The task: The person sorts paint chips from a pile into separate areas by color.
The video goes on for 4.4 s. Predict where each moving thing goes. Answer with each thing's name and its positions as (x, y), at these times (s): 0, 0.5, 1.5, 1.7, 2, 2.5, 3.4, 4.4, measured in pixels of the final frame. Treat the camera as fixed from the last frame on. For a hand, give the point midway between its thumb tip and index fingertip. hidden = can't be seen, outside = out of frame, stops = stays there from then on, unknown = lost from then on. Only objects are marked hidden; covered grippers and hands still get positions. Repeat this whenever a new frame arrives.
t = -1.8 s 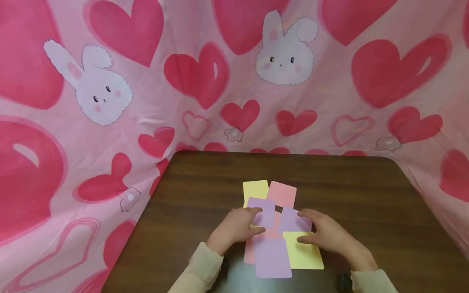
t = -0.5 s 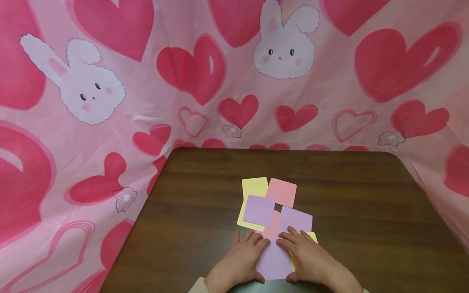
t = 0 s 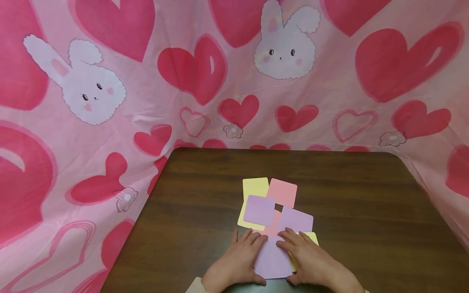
purple paint chip: (273, 257) (261, 238) (221, 212) (216, 212) stops
left hand: (267, 262) (256, 246) (216, 218) (210, 218) (209, 217) (209, 218) (209, 219) (211, 214)
right hand: (282, 265) (272, 248) (230, 219) (224, 219) (221, 219) stops

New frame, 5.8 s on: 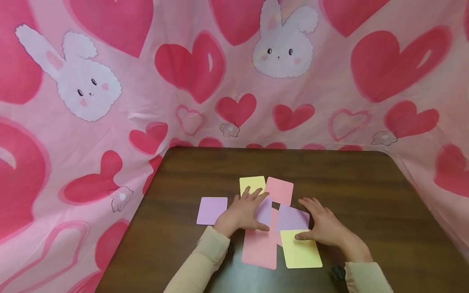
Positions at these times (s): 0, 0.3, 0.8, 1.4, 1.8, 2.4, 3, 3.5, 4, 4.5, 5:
yellow paint chip: (301, 248) (301, 248) (301, 248) (304, 247) (304, 248) (305, 248) (305, 248) (312, 240) (325, 227) (330, 215) (327, 207)
left hand: (271, 213) (297, 244) (297, 252) (298, 256) (299, 256) (298, 256) (296, 255) (301, 248) (314, 234) (319, 223) (318, 215)
right hand: (298, 221) (308, 246) (312, 252) (314, 252) (313, 254) (315, 256) (316, 257) (324, 250) (336, 237) (340, 224) (337, 215)

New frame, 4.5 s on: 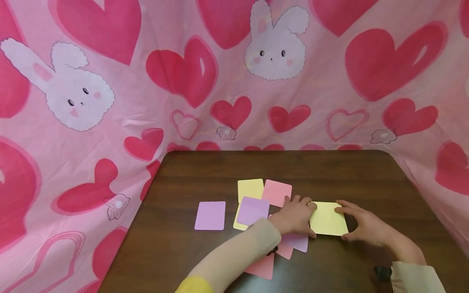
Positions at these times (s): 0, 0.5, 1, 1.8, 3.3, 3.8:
yellow paint chip: (328, 218) (325, 210) (328, 206) stops
left hand: (317, 226) (317, 218) (321, 213) (322, 211) (264, 205) (245, 233)
right hand: (339, 227) (336, 218) (338, 213) (340, 211) (299, 210) (287, 228)

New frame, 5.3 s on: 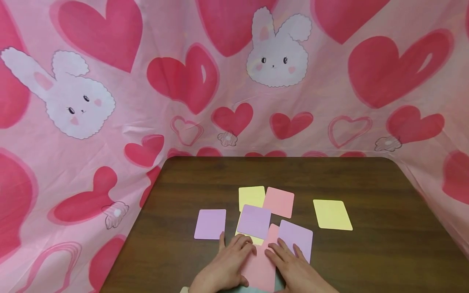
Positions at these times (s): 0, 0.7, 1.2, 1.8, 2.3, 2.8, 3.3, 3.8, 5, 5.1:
pink paint chip: (257, 268) (257, 267) (266, 260) (295, 252) (321, 249) (342, 256) stops
left hand: (252, 273) (253, 274) (257, 269) (284, 260) (312, 258) (332, 268) (337, 271) (338, 272) (292, 243) (291, 243)
right hand: (268, 277) (268, 277) (276, 272) (308, 258) (334, 257) (356, 264) (362, 265) (362, 265) (312, 251) (311, 250)

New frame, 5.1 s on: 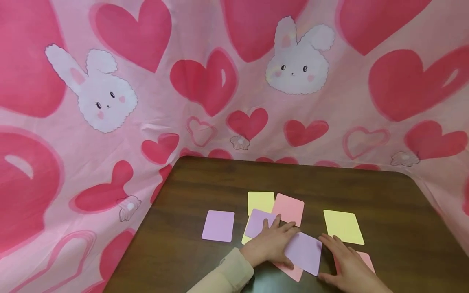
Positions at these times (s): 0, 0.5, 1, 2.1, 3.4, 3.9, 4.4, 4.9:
purple paint chip: (303, 252) (303, 252) (294, 257) (297, 261) (292, 251) (282, 245) (262, 239) (234, 226)
left hand: (300, 251) (298, 253) (296, 253) (295, 258) (285, 248) (274, 244) (254, 240) (227, 228)
right hand: (320, 260) (315, 261) (313, 262) (311, 263) (305, 253) (293, 248) (272, 242) (243, 231)

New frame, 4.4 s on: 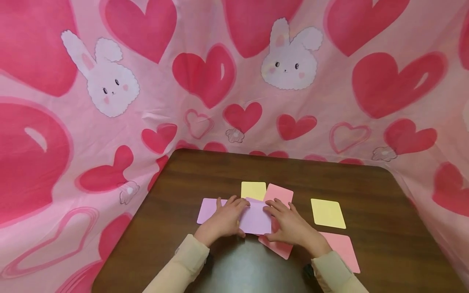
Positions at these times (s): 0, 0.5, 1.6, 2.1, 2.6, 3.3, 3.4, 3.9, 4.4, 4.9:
purple paint chip: (256, 217) (230, 208) (212, 210) stops
left hand: (247, 224) (222, 213) (203, 214) (204, 217) (220, 206) (241, 207) (242, 207) (246, 208) (252, 212) (253, 213)
right hand: (264, 225) (238, 215) (219, 217) (219, 219) (230, 214) (249, 211) (251, 211) (262, 211) (264, 215) (263, 217)

